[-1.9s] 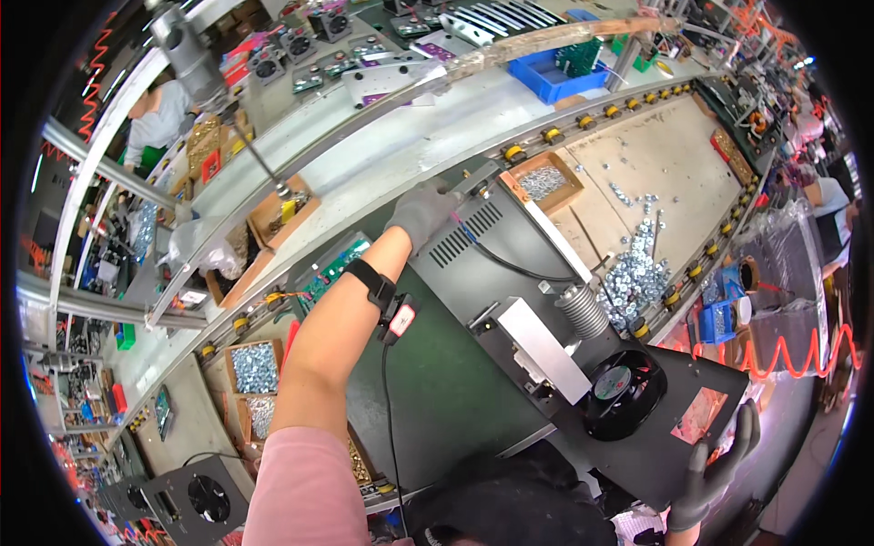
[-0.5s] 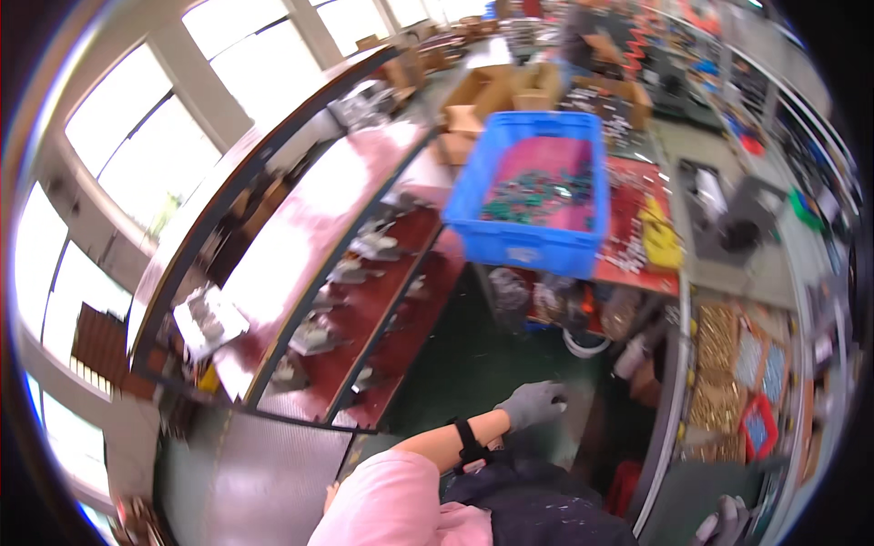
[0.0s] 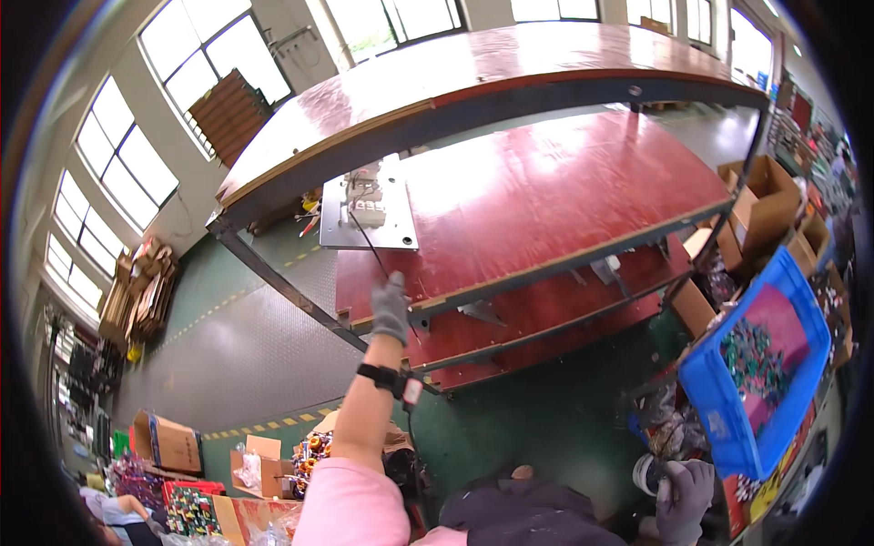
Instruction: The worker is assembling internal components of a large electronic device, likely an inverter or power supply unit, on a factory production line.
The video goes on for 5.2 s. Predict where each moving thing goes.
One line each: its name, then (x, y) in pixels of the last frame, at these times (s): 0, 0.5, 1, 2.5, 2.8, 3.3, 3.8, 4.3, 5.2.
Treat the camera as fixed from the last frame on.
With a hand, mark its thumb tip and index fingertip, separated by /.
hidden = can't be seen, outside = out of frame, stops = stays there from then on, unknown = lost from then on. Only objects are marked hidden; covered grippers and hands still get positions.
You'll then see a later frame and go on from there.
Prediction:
silver mounting plate with heatsink and electronics: (367, 202) (388, 224) (442, 232) hidden hidden hidden hidden hidden hidden
left hand: (396, 270)/(395, 276) (363, 231)/(363, 229) (475, 311)/(470, 285) unknown
right hand: (668, 479)/(673, 463) (640, 327)/(638, 318) (506, 289)/(483, 260) outside/(675, 539) unknown

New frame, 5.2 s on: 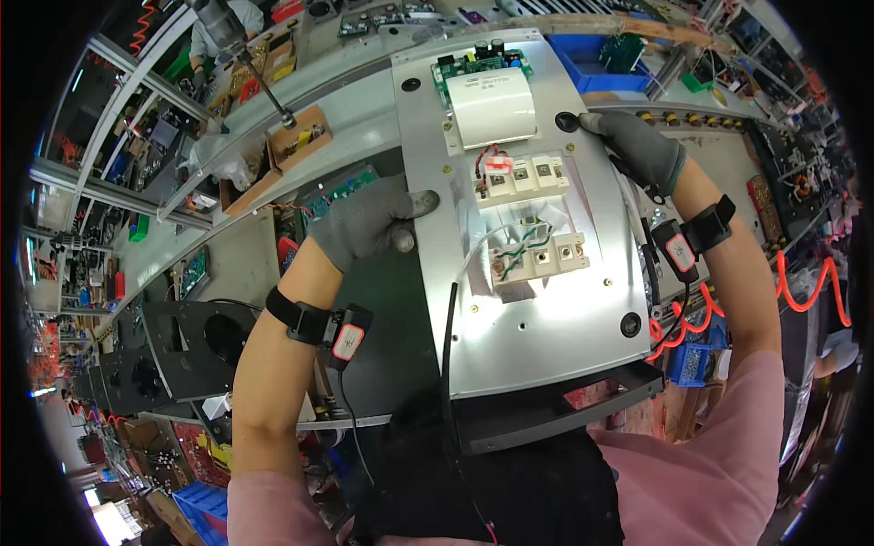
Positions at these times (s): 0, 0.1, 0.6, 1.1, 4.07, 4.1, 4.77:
silver mounting plate with heatsink and electronics: (519, 212) (523, 212) (496, 228) (495, 209) (448, 280) stops
left hand: (435, 191)/(450, 196) (452, 204)/(457, 203) (430, 226)/(434, 212) (437, 219)/(438, 200) (294, 403)/(285, 391) (300, 407)/(292, 396) (286, 414)/(281, 409)
right hand: (582, 113)/(566, 127) (581, 130)/(569, 139) (573, 139)/(559, 142) (596, 146)/(579, 142) (626, 412)/(635, 404) (624, 406)/(635, 399) (621, 413)/(621, 404)

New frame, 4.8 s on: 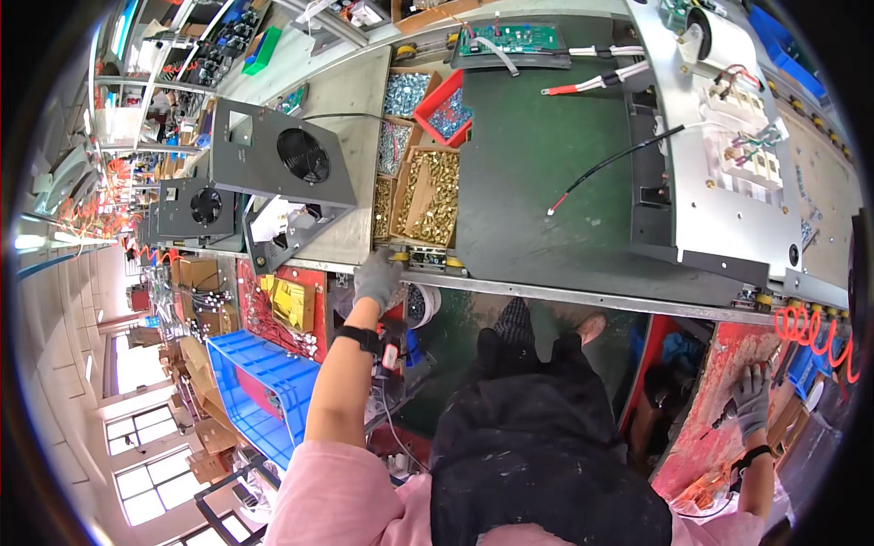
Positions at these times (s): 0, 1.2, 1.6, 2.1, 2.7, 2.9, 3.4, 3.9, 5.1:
dark gray metal chassis with fan: (676, 232) (676, 232) (676, 232) (676, 232) (676, 232) (707, 222) (734, 249) (748, 261) (748, 261)
red and black pneumatic screwdriver: (732, 407) (563, 360) (538, 304) (583, 359) (611, 387) (642, 377) (664, 373) (665, 372) (770, 376)
small brass screw: hidden hidden hidden (579, 253) (636, 285) (676, 277) (683, 270) (685, 266) (674, 258)
left hand: (400, 263)/(393, 256) (389, 202)/(394, 191) (438, 188)/(455, 187) (576, 238)/(591, 246) (632, 279)/(632, 287) (652, 231)/(641, 243) (662, 230)/(656, 239) (630, 262)/(629, 271) (714, 309)/(695, 315)
right hand: (738, 393)/(741, 383) (572, 383)/(586, 367) (517, 355)/(553, 313) (538, 393)/(583, 361) (573, 418)/(600, 380) (599, 406)/(628, 374) (623, 397)/(658, 372) (621, 392)/(665, 372) (745, 397)/(757, 366)

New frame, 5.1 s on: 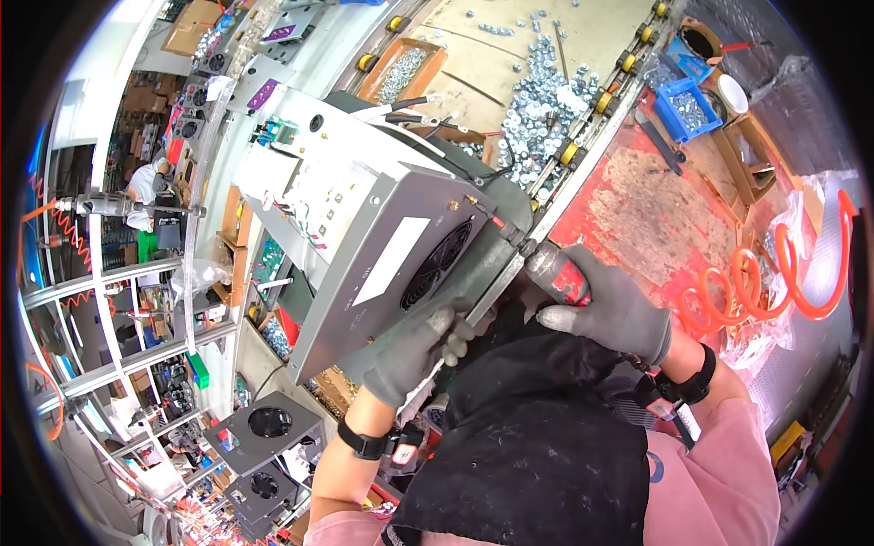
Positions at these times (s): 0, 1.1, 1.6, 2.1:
silver mounting plate with heatsink and electronics: (307, 177) (307, 177) (307, 177) (335, 174)
dark gray metal chassis with fan: (403, 259) (448, 292) (472, 271) (461, 242)
red and black pneumatic screwdriver: (553, 270) (643, 242) hidden hidden
left hand: (444, 309)/(468, 306) (395, 356)/(406, 352) (307, 297)/(317, 296) (282, 297)/(282, 292)
right hand: (548, 319)/(556, 264) (633, 258)/(647, 226) (562, 204)/(542, 157) (484, 132)/(507, 100)

